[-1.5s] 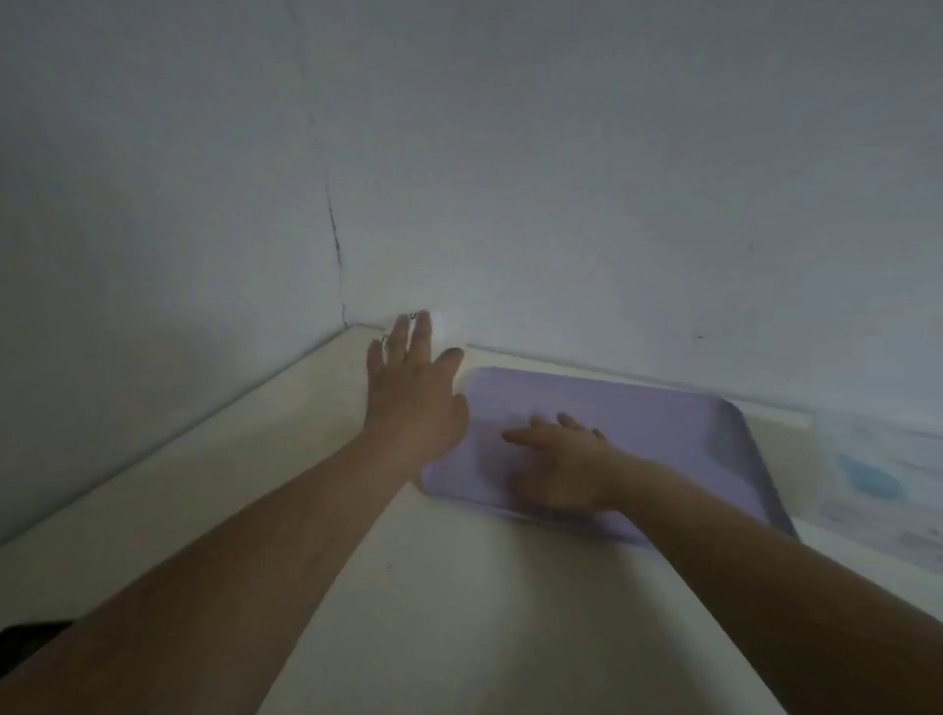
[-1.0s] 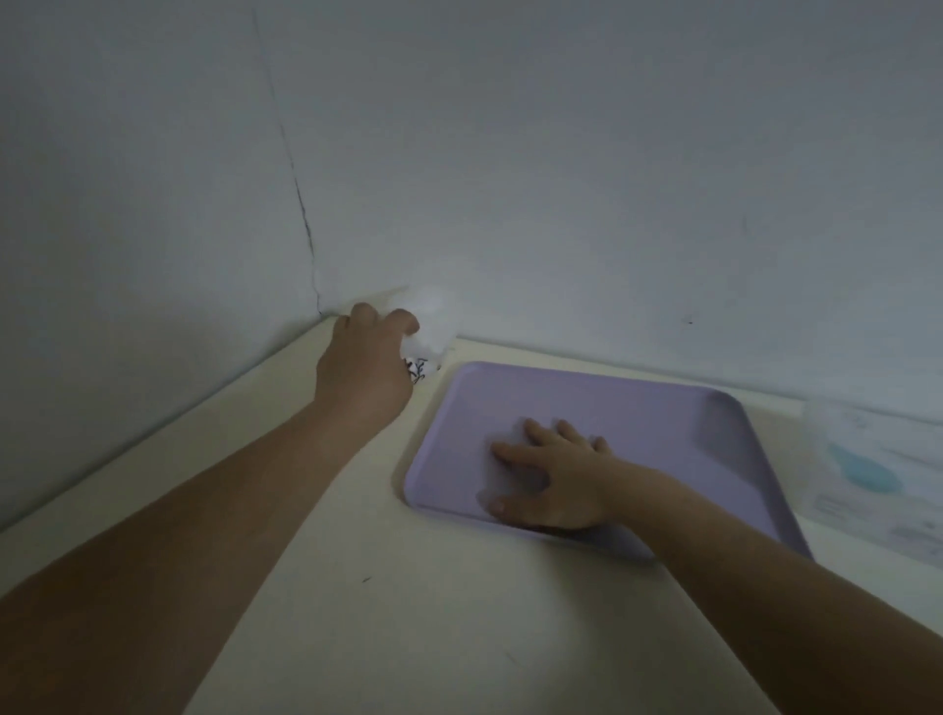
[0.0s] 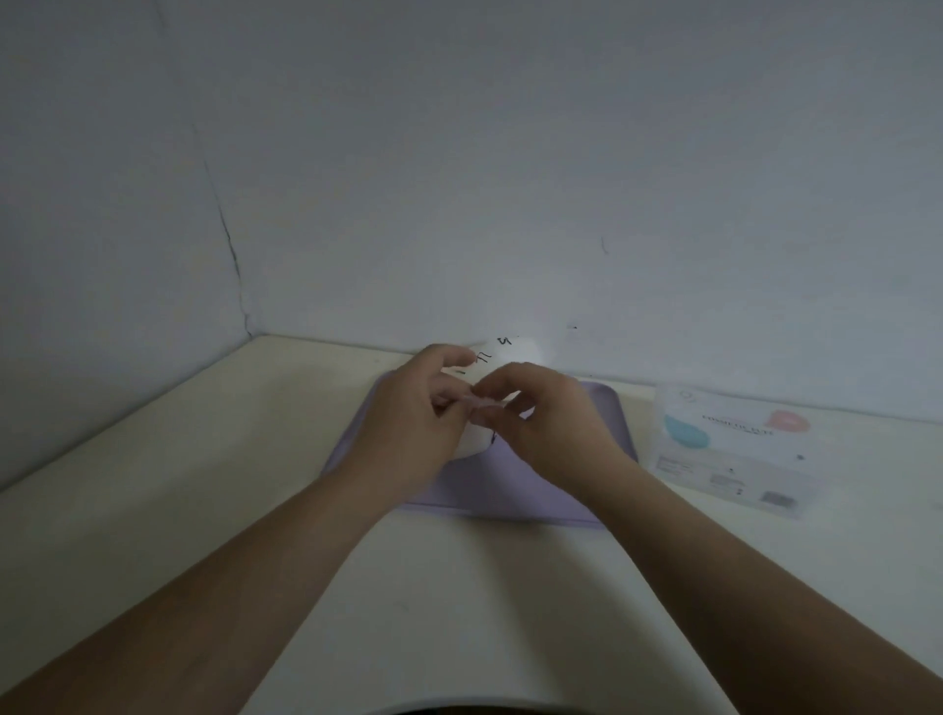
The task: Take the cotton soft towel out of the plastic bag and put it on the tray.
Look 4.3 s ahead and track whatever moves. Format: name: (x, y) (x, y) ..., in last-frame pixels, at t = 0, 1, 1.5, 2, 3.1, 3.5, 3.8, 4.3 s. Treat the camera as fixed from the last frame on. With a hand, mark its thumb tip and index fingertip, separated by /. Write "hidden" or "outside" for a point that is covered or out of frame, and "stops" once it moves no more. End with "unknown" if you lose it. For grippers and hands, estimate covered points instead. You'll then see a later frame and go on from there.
translucent plastic bag with black writing: (489, 380) (460, 411) (480, 418) (437, 406) (410, 420) (407, 419) (396, 421) (389, 417)
small bunch of white cotton towels: hidden hidden hidden (457, 366) (465, 345) (530, 418) (547, 394) (547, 394)
left hand: (459, 402)/(467, 363) (463, 415)/(444, 383) (491, 403)/(468, 413) (409, 342)/(406, 379) (374, 393)/(366, 407) (363, 384)/(380, 397) (393, 388)/(410, 387) (343, 396)/(352, 412)
right hand: (476, 409)/(475, 398) (520, 361)/(520, 361) (580, 366)/(570, 348) (478, 373)/(470, 377) (466, 364)/(482, 371) (462, 456)/(472, 404) (403, 445)/(391, 388) (420, 417)/(417, 384)

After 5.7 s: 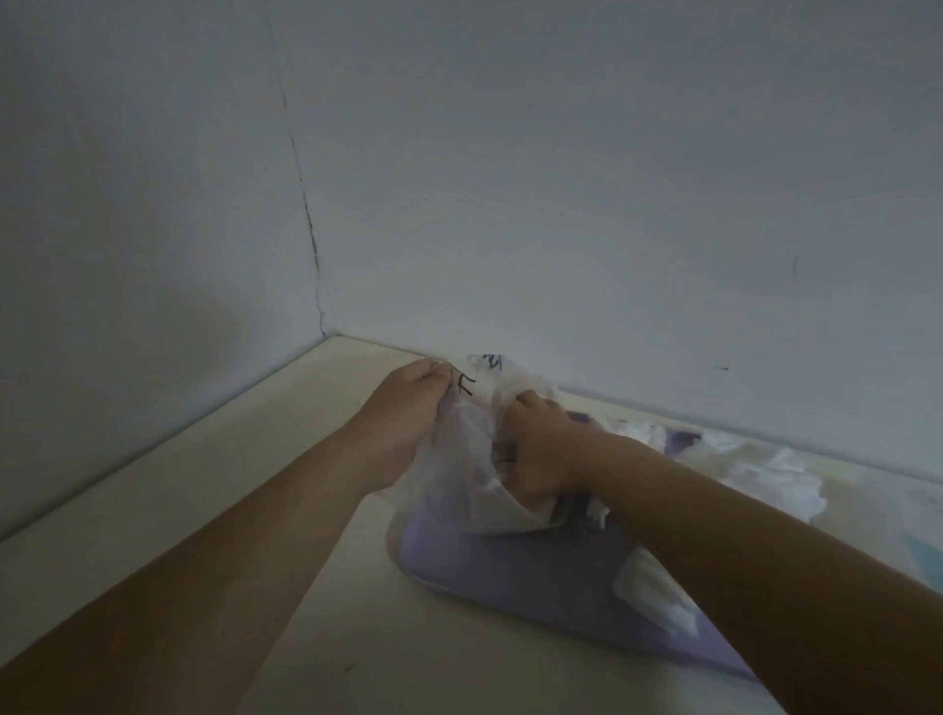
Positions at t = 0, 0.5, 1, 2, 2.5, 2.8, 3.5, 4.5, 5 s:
translucent plastic bag with black writing: (469, 445) (458, 441) (464, 434) (454, 436) (451, 469) (436, 481) (442, 476) (438, 434) (487, 406)
left hand: (444, 369)/(464, 389) (416, 362)/(427, 390) (396, 357)/(409, 382) (417, 373)/(421, 387) (427, 379)/(437, 388) (424, 390)/(446, 399) (416, 385)/(424, 383) (356, 389)/(409, 383) (474, 384)/(423, 345)
right hand: (485, 491)/(508, 437) (486, 469)/(500, 437) (547, 395)/(560, 395) (567, 482)/(556, 448) (510, 475)/(482, 435) (507, 487)/(478, 465) (502, 485)/(470, 443) (542, 334)/(500, 417) (555, 360)/(536, 343)

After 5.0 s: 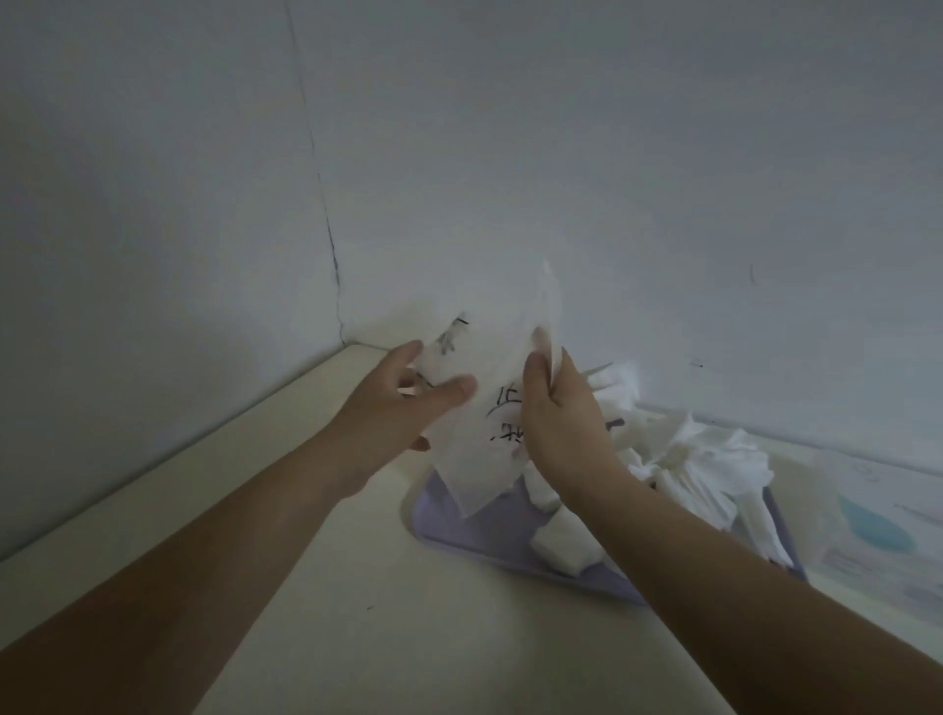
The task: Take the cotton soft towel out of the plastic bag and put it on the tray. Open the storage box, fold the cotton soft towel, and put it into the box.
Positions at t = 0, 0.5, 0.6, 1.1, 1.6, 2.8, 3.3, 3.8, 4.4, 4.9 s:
translucent plastic bag with black writing: (486, 398) (435, 390) (457, 405) (433, 423) stops
clear plastic storage box with hinged lid: (884, 528) (884, 528) (884, 528) (884, 528) (884, 528) outside outside (927, 533) stops
white cotton towel square: hidden hidden hidden hidden hidden hidden hidden hidden (710, 462) (719, 415)
left hand: (470, 372)/(430, 344) (396, 430)/(410, 399) (410, 451)/(420, 411) (645, 486)/(634, 432) (837, 631)/(807, 619) (890, 508)/(829, 471) (850, 539)/(840, 451) (846, 524)/(809, 460) (717, 491)/(717, 484) (725, 416)/(731, 406)
right hand: (537, 352)/(523, 341) (474, 401)/(476, 422) (488, 425)/(496, 444) (666, 464)/(646, 429) (942, 538)/outside outside outside (929, 575)/(918, 537) (759, 504)/(750, 465) (742, 431)/(738, 421)

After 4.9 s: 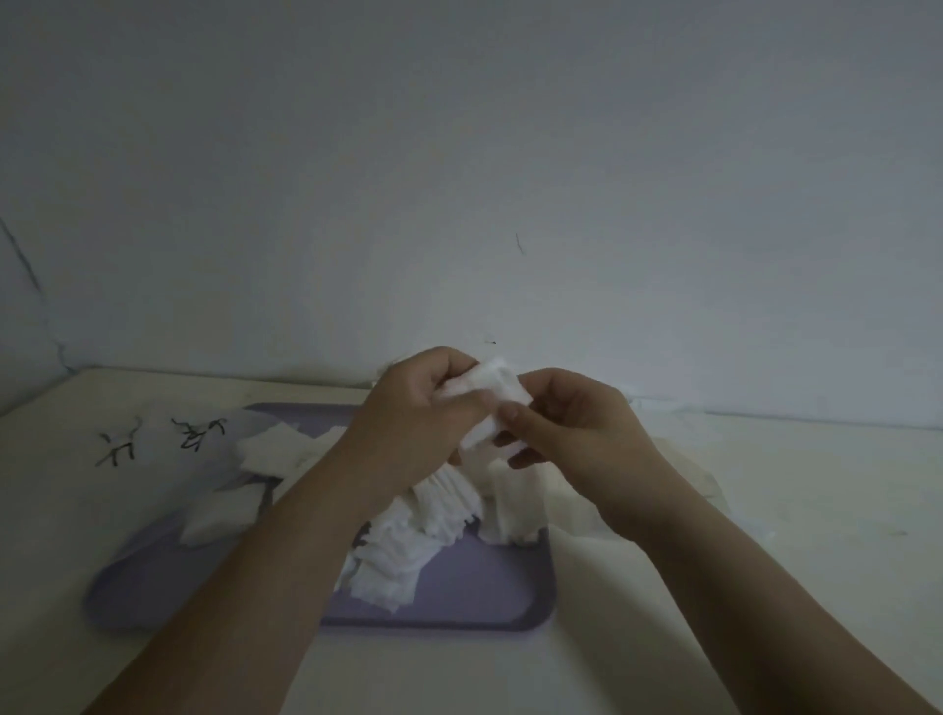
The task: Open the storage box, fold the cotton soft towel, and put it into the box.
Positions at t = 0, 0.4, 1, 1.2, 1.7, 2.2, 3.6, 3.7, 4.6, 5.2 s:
white cotton towel square: (483, 398) (524, 394) (527, 403) (519, 406) (534, 422) (525, 412) (573, 420) (572, 420) (565, 403) (537, 424)
white cotton towel square: (511, 504) (511, 504) (511, 504) (511, 504) (511, 504) (511, 504) (511, 504) (520, 503) (500, 383) (521, 414)
left hand: (488, 398)/(492, 386) (498, 402)/(493, 370) (481, 397)/(480, 391) (483, 395)/(486, 388) (508, 399)/(509, 382) (499, 389)/(491, 385) (525, 507)/(540, 461) (517, 513)/(546, 483) (494, 386)/(503, 384) (516, 416)/(500, 402)
right hand: (506, 412)/(505, 401) (549, 388)/(531, 407) (554, 391)/(535, 396) (542, 395)/(524, 403) (539, 383)/(532, 415) (542, 402)/(543, 419) (564, 405)/(561, 409) (564, 402)/(559, 407) (559, 396)/(547, 400) (555, 410)/(516, 408)

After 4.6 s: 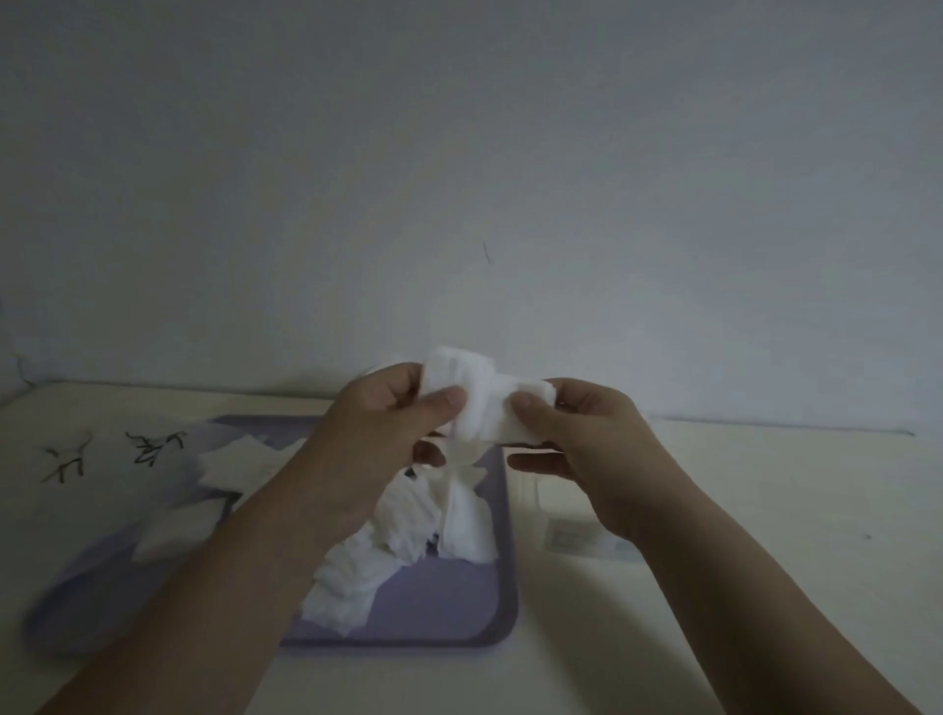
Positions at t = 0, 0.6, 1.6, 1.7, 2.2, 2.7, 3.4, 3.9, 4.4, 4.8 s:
white cotton towel square: (519, 410) (490, 430) (564, 473) (566, 481) (568, 486) (559, 486) stops
white cotton towel square: (460, 391) (480, 421) (563, 473) (565, 481) (567, 486) (555, 486) stops
white cotton towel square: (469, 525) (469, 525) (469, 525) (469, 525) (469, 525) (469, 525) (450, 539) (453, 594) (501, 436) (491, 438)
white cotton towel square: hidden hidden (472, 448) (472, 448) (472, 448) (472, 448) (447, 448) (431, 434) (450, 391) (461, 405)
left hand: (455, 394)/(465, 392) (477, 424)/(461, 410) (554, 518)/(562, 483) (555, 521)/(557, 481) (556, 514)/(552, 483) (465, 441)/(481, 441) (454, 469)/(460, 466) (435, 440)/(429, 425) (458, 420)/(451, 410) (463, 433)/(465, 382)
right hand: (521, 403)/(511, 407) (517, 417)/(479, 417) (561, 470)/(578, 472) (567, 472)/(582, 473) (561, 447)/(576, 473) (559, 425)/(592, 470) (441, 557)/(461, 543) (456, 578)/(466, 565) (507, 439)/(503, 428) (506, 435)/(502, 421)

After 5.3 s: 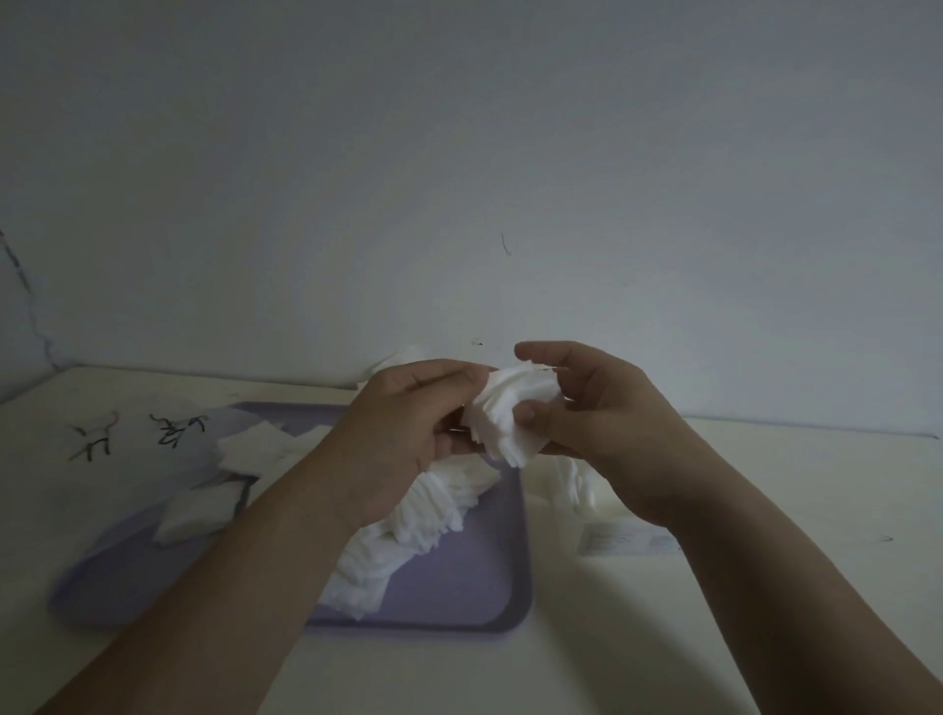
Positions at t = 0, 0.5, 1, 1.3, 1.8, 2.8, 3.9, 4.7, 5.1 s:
white cotton towel square: (516, 417) (525, 403) (516, 426) (520, 422) (629, 467) (585, 466) (568, 494) hidden hidden
white cotton towel square: (504, 405) (523, 401) (517, 424) (523, 420) (635, 468) (587, 466) (568, 494) hidden hidden
white cotton towel square: hidden hidden hidden hidden (471, 425) (471, 425) (471, 425) (452, 426) (464, 408)
left hand: (479, 376)/(502, 386) (512, 400)/(524, 376) (550, 474)/(527, 408) (542, 441)/(542, 387) (603, 489)/(571, 461) (577, 468)/(586, 478) (422, 429)/(427, 420) (393, 469)/(414, 463) (425, 463)/(416, 477)
right hand: (526, 416)/(521, 360) (532, 392)/(524, 355) (505, 417)/(526, 374) (516, 411)/(518, 431) (627, 463)/(639, 457) (579, 490)/(585, 457) (513, 429)/(513, 411) (473, 428)/(467, 450) (459, 407)/(460, 411)

